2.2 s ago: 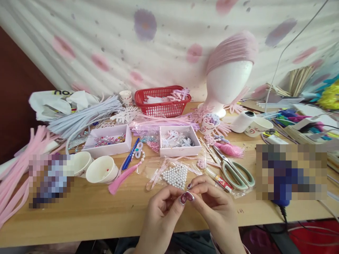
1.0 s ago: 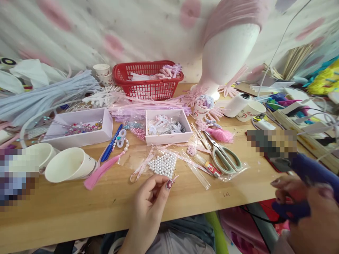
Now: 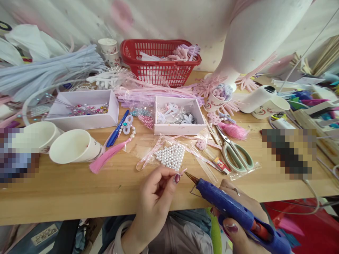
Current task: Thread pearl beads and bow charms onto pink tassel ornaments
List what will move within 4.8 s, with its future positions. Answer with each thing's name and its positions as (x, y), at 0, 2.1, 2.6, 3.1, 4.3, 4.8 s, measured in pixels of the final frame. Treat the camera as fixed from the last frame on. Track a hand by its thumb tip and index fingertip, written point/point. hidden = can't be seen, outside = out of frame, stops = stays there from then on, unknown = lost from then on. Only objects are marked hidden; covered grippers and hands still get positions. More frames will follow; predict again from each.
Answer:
pink tassel with cord: (182, 173) (183, 176) (182, 176) (166, 209) (181, 203) (193, 200)
blue hot glue gun: (236, 212) (292, 150) (283, 149) (280, 151) stops
clear plastic wrapper: (206, 168) (206, 168) (206, 168) (206, 168) (238, 176) hidden
left hand: (176, 174)/(179, 181) (178, 176)/(177, 179) (178, 174)/(174, 178) (178, 170)/(173, 178) (192, 172)/(185, 182) (204, 186)/(187, 187)
right hand: (226, 222)/(220, 223) (277, 138)/(270, 149) (270, 160)/(274, 166) (234, 182)/(226, 193) (244, 191)/(241, 195) unknown

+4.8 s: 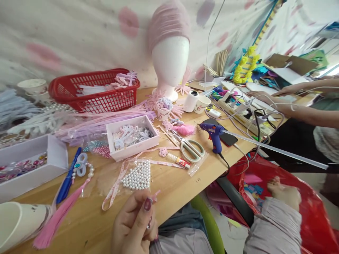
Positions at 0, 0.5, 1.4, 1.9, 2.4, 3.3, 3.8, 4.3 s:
pink tassel with cord: (153, 212) (150, 213) (163, 215) (161, 210) (145, 216) (135, 216) (140, 214) (140, 215)
clear plastic wrapper: (197, 166) (197, 166) (231, 180) hidden hidden hidden hidden hidden
left hand: (153, 195)/(151, 201) (151, 197)/(148, 204) (166, 199)/(160, 204) (164, 199)/(159, 202) (138, 216)/(143, 220) (124, 216)/(140, 221) (129, 213)/(145, 216) (132, 212)/(145, 219)

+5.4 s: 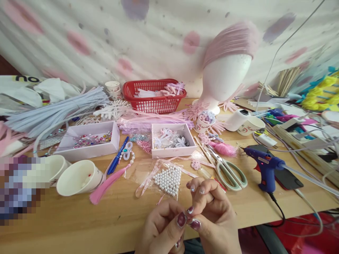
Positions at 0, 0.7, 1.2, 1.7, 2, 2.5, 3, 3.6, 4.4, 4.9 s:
pink tassel with cord: (188, 217) (185, 203) (192, 204) (193, 202) (174, 243) (171, 245) (174, 246) outside (171, 248) (187, 205)
right hand: (189, 218)/(199, 196) (195, 201)/(189, 180) (196, 204)/(204, 192) (206, 187)/(203, 177) (220, 178)/(224, 174) (210, 182)/(206, 165) (202, 187)/(206, 176) (317, 187)/(270, 168) (211, 180)/(218, 217) (191, 198)/(191, 206)

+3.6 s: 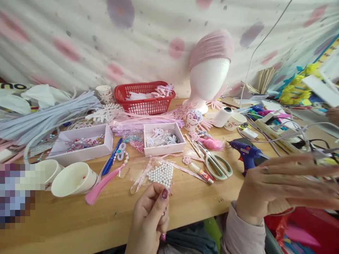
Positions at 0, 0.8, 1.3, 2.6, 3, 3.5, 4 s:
pink tassel with cord: (164, 234) (161, 230) (175, 193) (176, 197) (148, 240) (147, 242) (134, 232)
left hand: (171, 188)/(166, 201) (169, 189)/(168, 201) (172, 192)/(173, 203) (172, 197)/(172, 208) (153, 193)/(158, 202) (149, 189)/(162, 193) (112, 166)/(111, 168)
right hand: (279, 166)/(246, 156) (197, 170)/(203, 201) (178, 186)/(179, 194) (180, 189)/(180, 197) (203, 170)/(211, 191) (170, 192)/(177, 178) (181, 173)/(179, 159)

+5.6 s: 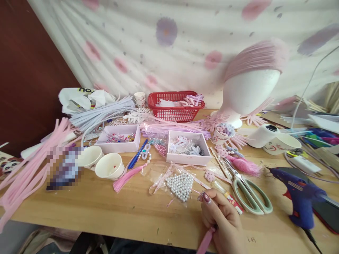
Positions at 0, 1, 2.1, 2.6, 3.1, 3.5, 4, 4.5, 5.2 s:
pink tassel with cord: (206, 240) hidden (209, 243) (209, 245) (204, 244) (194, 246) (194, 244) (193, 247) (194, 251)
white paper cup with beads: (110, 167) (110, 167) hidden (121, 168) (115, 165) stops
large white pearl bead: hidden hidden hidden hidden (139, 192) (169, 192) stops

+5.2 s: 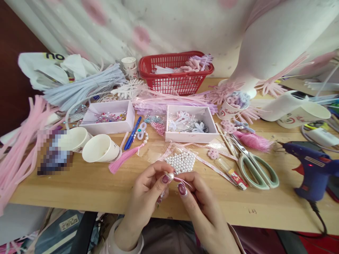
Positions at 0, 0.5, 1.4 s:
left hand: (170, 174)/(172, 172) (170, 177)/(173, 176) (169, 179)/(174, 179)
right hand: (179, 186)/(171, 185) (177, 189)/(166, 189) (180, 189)/(169, 188)

